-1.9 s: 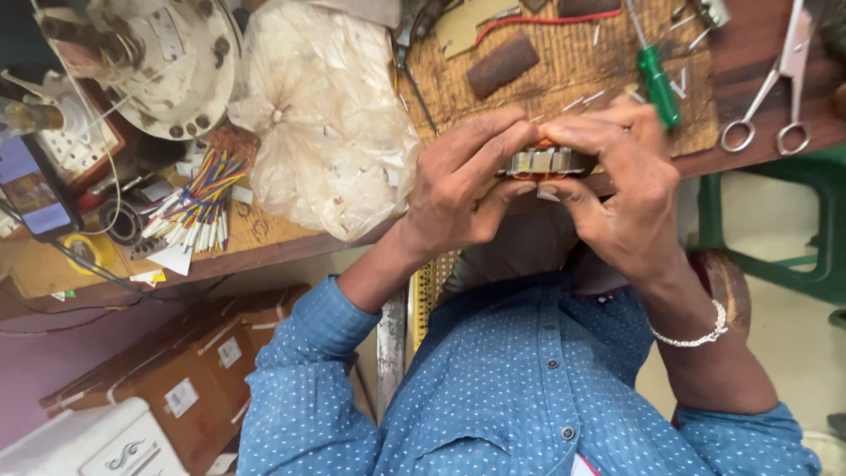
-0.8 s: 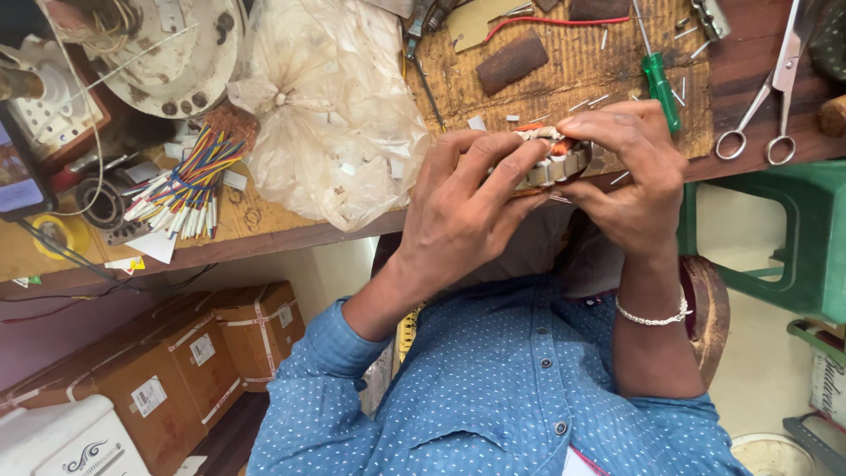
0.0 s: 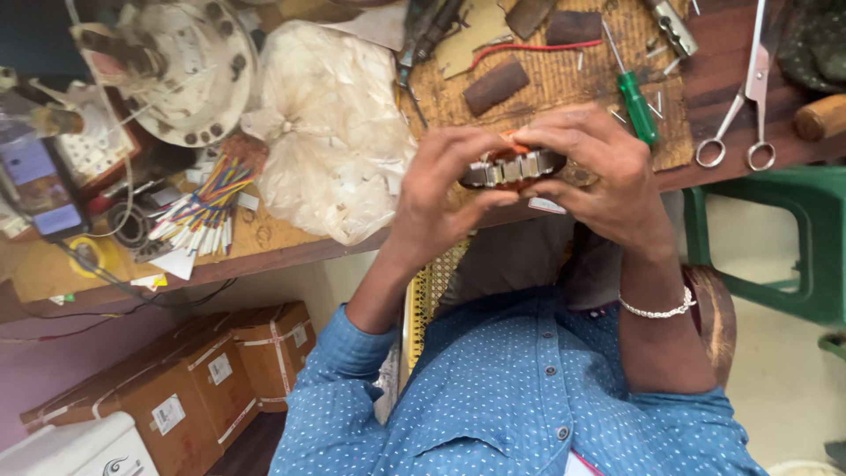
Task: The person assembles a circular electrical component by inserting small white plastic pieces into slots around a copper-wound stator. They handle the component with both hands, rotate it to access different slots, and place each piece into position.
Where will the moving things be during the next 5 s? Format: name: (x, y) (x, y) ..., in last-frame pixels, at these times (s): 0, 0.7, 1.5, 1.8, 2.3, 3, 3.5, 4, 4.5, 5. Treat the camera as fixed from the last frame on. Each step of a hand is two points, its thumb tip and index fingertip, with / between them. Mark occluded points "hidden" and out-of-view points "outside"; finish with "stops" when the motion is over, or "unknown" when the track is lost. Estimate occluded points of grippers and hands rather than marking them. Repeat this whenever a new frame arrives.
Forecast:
copper-wound stator: (513, 167) (522, 161) (525, 152) (520, 157) (527, 164) (532, 150) (536, 155) (529, 154) (513, 161) (510, 168)
left hand: (508, 198)/(491, 137) (518, 189)/(504, 132) (519, 170)/(503, 119) (514, 181)/(502, 122) (511, 200)/(508, 145) (512, 191)/(499, 123) (522, 185)/(516, 122) (512, 173)/(513, 118) (488, 185)/(493, 135) (503, 198)/(498, 139)
right hand: (521, 186)/(525, 130) (516, 182)/(524, 126) (511, 172)/(531, 122) (519, 183)/(528, 122) (535, 204)/(550, 122) (543, 180)/(555, 116) (535, 182)/(548, 119) (524, 171)/(541, 124) (532, 187)/(547, 134) (515, 194)/(528, 131)

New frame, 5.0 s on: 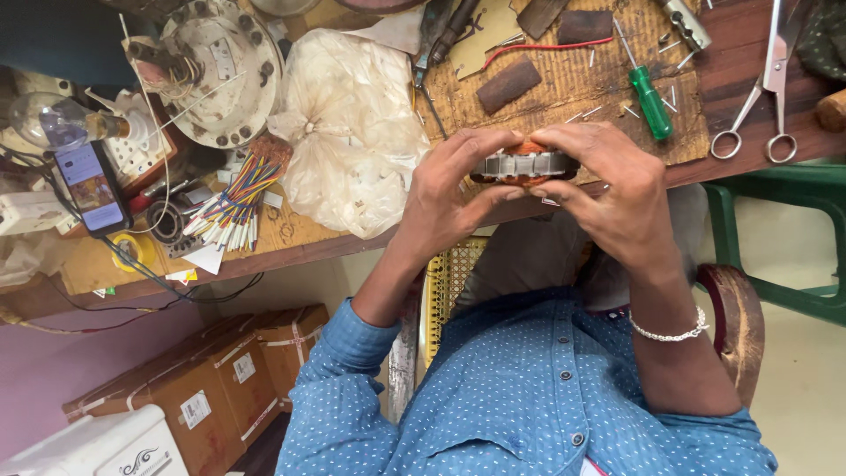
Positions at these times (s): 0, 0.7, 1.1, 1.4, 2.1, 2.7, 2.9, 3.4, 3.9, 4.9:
copper-wound stator: (524, 164) (540, 162) (533, 163) (534, 165) (540, 157) (538, 164) (541, 161) (562, 154) (545, 154) (541, 166)
left hand: (517, 193)/(511, 136) (517, 186)/(527, 130) (522, 195)/(518, 136) (531, 193)/(524, 143) (537, 179)/(521, 138) (518, 195)/(506, 142) (532, 185)/(518, 136) (542, 173)/(545, 123) (524, 177)/(513, 127) (535, 198)/(532, 146)
right hand: (529, 188)/(541, 128) (534, 180)/(554, 128) (542, 183)/(558, 125) (543, 179)/(548, 131) (540, 181)/(554, 120) (537, 194)/(551, 127) (545, 190)/(555, 126) (561, 177)/(569, 120) (559, 173)/(575, 123) (548, 195)/(554, 138)

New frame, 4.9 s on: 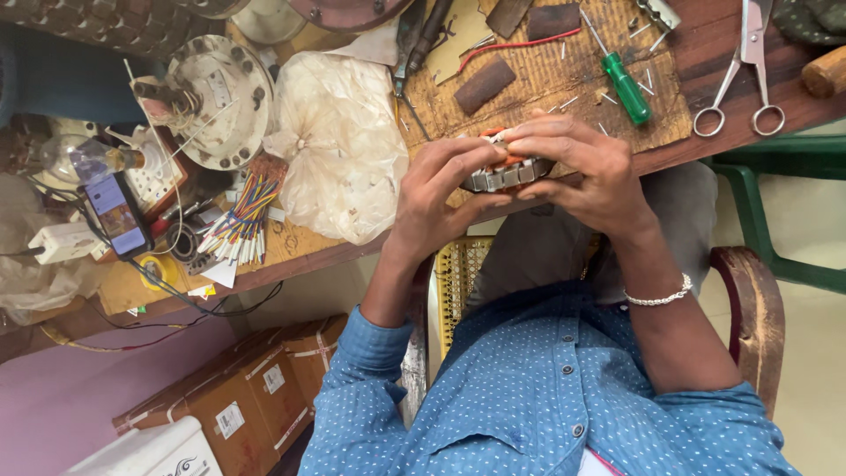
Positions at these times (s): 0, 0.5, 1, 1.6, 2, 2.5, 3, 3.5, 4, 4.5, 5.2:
copper-wound stator: (506, 167) (492, 164) (444, 140) (580, 220) (570, 239) (570, 260) (563, 243) (478, 237) (509, 233) (532, 246) (571, 264)
left hand: (506, 198)/(494, 149) (492, 184)/(477, 137) (418, 134)/(408, 110) (586, 313)/(562, 265) (502, 305)/(492, 283) (470, 315)/(465, 295) (545, 326)/(571, 263) (445, 302)/(475, 165) (431, 252)/(523, 182) (453, 241)/(559, 202) (576, 307)/(543, 197)
right hand: (516, 194)/(515, 139) (490, 180)/(492, 132) (625, 174)/(603, 107) (686, 180)/(592, 152) (682, 192)/(591, 178) (685, 208)/(596, 198) (661, 217)/(584, 182) (698, 275)/(634, 223) (717, 260)/(673, 233) (574, 311)/(572, 224) (599, 330)/(547, 226)

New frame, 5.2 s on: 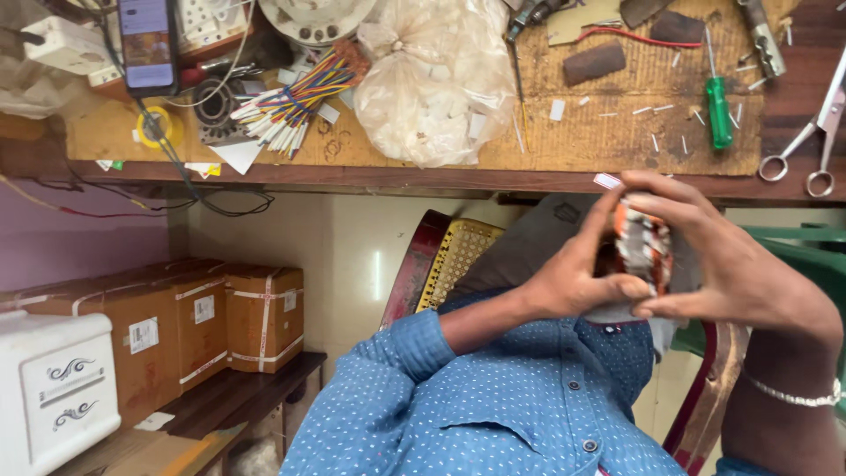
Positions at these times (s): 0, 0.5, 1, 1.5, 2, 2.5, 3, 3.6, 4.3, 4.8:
copper-wound stator: (641, 249) (720, 307) (707, 381) (712, 413) (696, 438) (710, 437) (709, 464) (783, 425) (764, 399) (780, 403)
left hand: (637, 288)/(621, 184) (601, 307)/(615, 266) (623, 201)/(619, 157) (527, 293)/(526, 277) (408, 222)/(410, 216) (407, 234)/(406, 228) (637, 187)/(649, 159) (758, 32)/outside (614, 77)/(610, 25) (759, 57)/(767, 8)
right hand: (645, 319)/(640, 202) (794, 338)/(736, 262) (747, 395)/(723, 340) (714, 426)/(721, 380) (710, 457)/(713, 402) (722, 445)/(715, 396) (777, 456)/(715, 409) (843, 435)/(805, 373) (823, 417)/(772, 355) (838, 424)/(796, 358)

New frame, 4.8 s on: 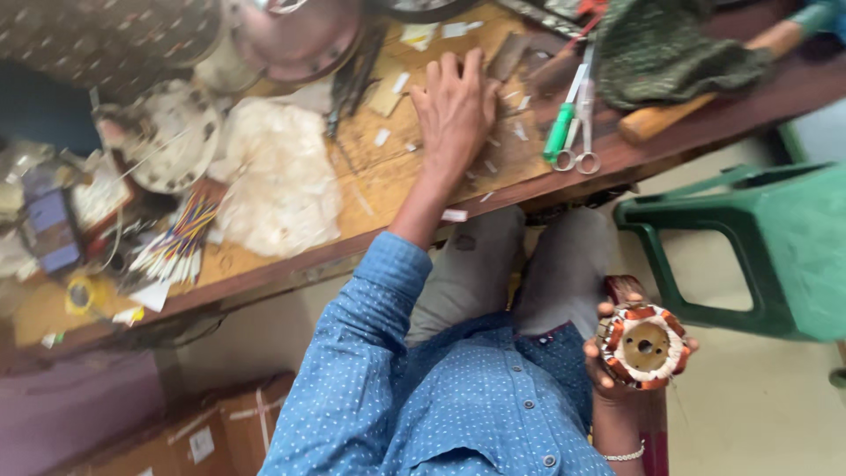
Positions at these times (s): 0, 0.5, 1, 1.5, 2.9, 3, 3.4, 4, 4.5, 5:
copper-wound stator: (644, 345) (636, 329) (666, 342) (681, 340) (423, 146) (423, 146) (440, 146) (426, 148) stops
left hand: (492, 88)/(475, 57) (522, 4)/(524, 4) (439, 221)/(447, 211) (454, 195)/(461, 185) (393, 202)/(391, 191) (417, 169)/(413, 145) (447, 117)/(451, 115) (428, 108)/(435, 99) (441, 140)/(455, 129) (443, 106)/(440, 90)
right hand: (699, 346)/(634, 300) (694, 330)/(630, 286) (738, 352)/(663, 293) (741, 354)/(691, 293) (517, 287)/(511, 273) (524, 300)/(516, 289) (574, 282)/(567, 268) (514, 199)/(510, 183) (553, 283)/(546, 271) (522, 243)/(519, 230)

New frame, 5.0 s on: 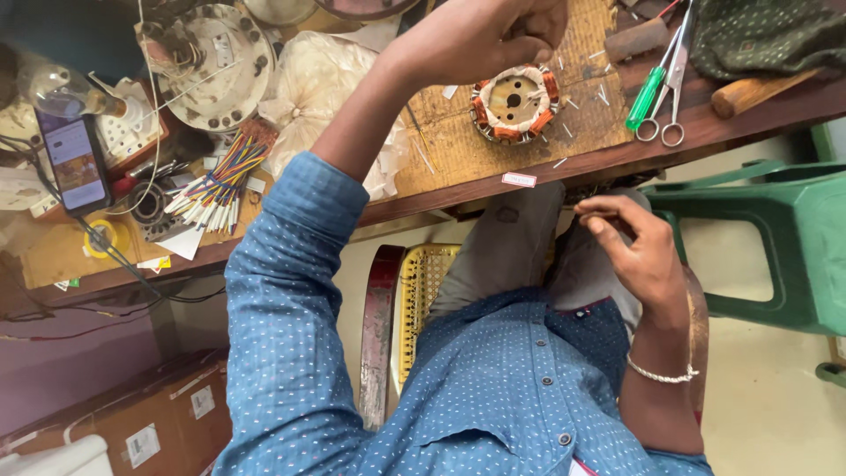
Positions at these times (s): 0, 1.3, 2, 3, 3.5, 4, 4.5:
copper-wound stator: (514, 100) (508, 98) (514, 96) (530, 94) stops
left hand: (542, 55)/(543, 35) (498, 151)/(501, 121) (501, 153)/(504, 135) (581, 64)/(579, 61) (471, 55)/(447, 2) (360, 159)/(359, 156) (559, 234)/(565, 217)
right hand: (590, 220)/(584, 206) (582, 113)/(575, 111) (584, 95)/(585, 105) (635, 143)/(638, 138) (649, 165)/(658, 154) (595, 219)/(609, 205) (571, 236)/(584, 211)

